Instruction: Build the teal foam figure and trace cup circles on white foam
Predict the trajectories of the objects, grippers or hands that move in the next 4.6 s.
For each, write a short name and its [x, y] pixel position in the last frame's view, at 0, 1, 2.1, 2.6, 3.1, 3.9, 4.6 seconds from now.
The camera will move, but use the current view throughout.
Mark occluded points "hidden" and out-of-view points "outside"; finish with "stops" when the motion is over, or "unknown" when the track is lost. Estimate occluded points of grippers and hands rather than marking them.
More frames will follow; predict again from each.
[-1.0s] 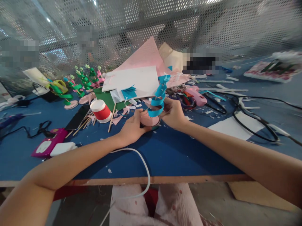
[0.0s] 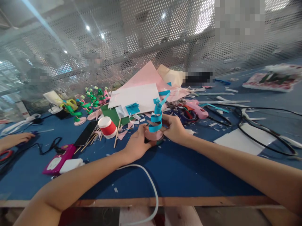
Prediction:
teal foam spiral figure on round pink base: [155, 121] [157, 118] [160, 116] [156, 119] [157, 119] [156, 120] [159, 118]

